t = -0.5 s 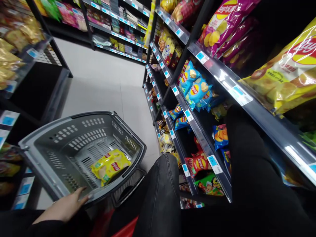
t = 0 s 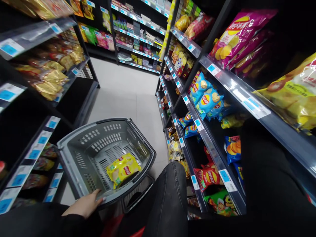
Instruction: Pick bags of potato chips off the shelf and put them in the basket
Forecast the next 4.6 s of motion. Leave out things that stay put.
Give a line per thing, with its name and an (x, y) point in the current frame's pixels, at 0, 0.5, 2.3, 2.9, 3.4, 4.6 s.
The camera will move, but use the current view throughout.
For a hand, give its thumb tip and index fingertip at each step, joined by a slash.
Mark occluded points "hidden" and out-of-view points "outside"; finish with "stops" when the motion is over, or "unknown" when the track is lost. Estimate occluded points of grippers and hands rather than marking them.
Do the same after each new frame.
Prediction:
yellow Lay's chip bag: hidden hidden (131, 174) (129, 180) (131, 186) (130, 193)
grey plastic shopping basket: (108, 158) (108, 161) (105, 170) stops
left hand: (102, 196)/(101, 191) (106, 194)/(106, 190) (117, 185)/(120, 176) (115, 183)/(119, 176) (117, 185)/(116, 187) (133, 188)/(131, 191)

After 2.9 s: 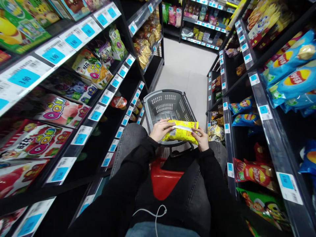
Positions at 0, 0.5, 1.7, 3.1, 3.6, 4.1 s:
yellow Lay's chip bag: (181, 131) (182, 135) (179, 140) (183, 136) (188, 139) (190, 131)
left hand: (173, 128)/(175, 125) (174, 130)/(173, 131) (182, 138)/(180, 139) (179, 135)/(179, 135) (184, 143)/(182, 136) (179, 130)/(178, 125)
right hand: (192, 132)/(192, 130) (192, 133)/(191, 131) (187, 140)/(188, 129) (194, 133)/(193, 130) (188, 138)/(194, 133) (200, 136)/(199, 127)

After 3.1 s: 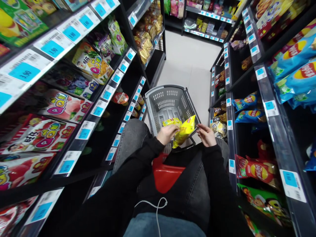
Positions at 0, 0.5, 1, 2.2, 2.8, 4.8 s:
yellow Lay's chip bag: (184, 132) (188, 135) (192, 127) (190, 130) (187, 125) hidden
grey plastic shopping basket: (171, 113) (171, 113) (171, 113) (171, 113) (171, 113) (165, 106)
left hand: (180, 131)/(180, 131) (185, 138)/(183, 131) (180, 126)/(180, 121) (179, 127)/(175, 128) (173, 118)/(167, 122) (164, 130)/(164, 128)
right hand: (195, 128)/(195, 125) (189, 134)/(195, 129) (201, 131)/(201, 122) (203, 135)/(200, 124) (202, 126)/(205, 126) unknown

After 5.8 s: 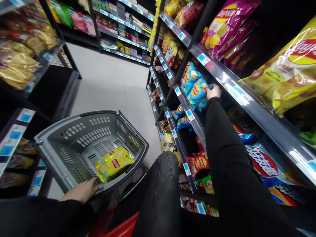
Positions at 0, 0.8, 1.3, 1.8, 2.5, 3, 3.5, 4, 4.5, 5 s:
light blue Lay's chip bag: (198, 91) (116, 190) (137, 176) (127, 160) (126, 164) (123, 167) (125, 177) (127, 181) (130, 175) (131, 173)
grey plastic shopping basket: (94, 153) (103, 150) stops
right hand: (207, 86)/(208, 87) (137, 163)/(143, 161) (156, 149)/(154, 144) (141, 160)/(142, 147) (143, 155)/(144, 158) (139, 156)/(143, 160) (135, 162)/(139, 165) (132, 165)/(139, 167) (138, 159)/(143, 161) (143, 156)/(147, 158)

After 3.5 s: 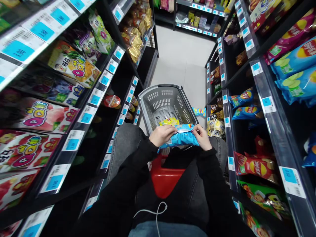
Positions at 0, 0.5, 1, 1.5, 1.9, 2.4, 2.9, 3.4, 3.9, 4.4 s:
light blue Lay's chip bag: (180, 137) (180, 140) (183, 137) (184, 136) (186, 134) (186, 135) (184, 131) (181, 123) (174, 119) (173, 131)
left hand: (176, 133)/(177, 132) (177, 135)/(178, 135) (177, 134)/(175, 131) (175, 131)/(174, 133) (172, 131)/(174, 131) (173, 128)/(173, 128) (172, 126)/(169, 130) (165, 122)/(159, 121) (155, 120)/(157, 121) (168, 135)/(166, 134)
right hand: (191, 129)/(193, 133) (189, 130)/(193, 134) (195, 128)/(196, 131) (200, 127)/(200, 131) (203, 126)/(203, 130) (205, 126)/(203, 129) (200, 126)/(201, 122) (205, 121)/(207, 120) (184, 115)/(188, 114) (179, 130)/(179, 122)

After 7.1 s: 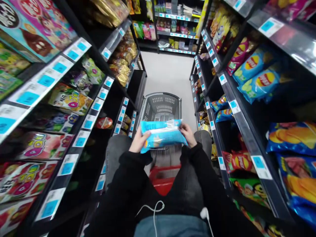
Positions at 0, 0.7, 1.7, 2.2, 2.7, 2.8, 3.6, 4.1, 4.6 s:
light blue Lay's chip bag: (162, 134) (161, 140) (162, 136) (164, 155) (165, 140) (165, 146) (161, 145) (167, 138) (164, 138)
left hand: (152, 131)/(149, 123) (150, 137)/(145, 133) (152, 137)/(151, 136) (158, 143)/(158, 143) (164, 145)/(161, 133) (162, 147)/(163, 136) (154, 143)/(157, 136) (163, 142)/(166, 139) (163, 139)/(162, 139)
right hand: (179, 129)/(180, 128) (171, 136)/(172, 136) unknown

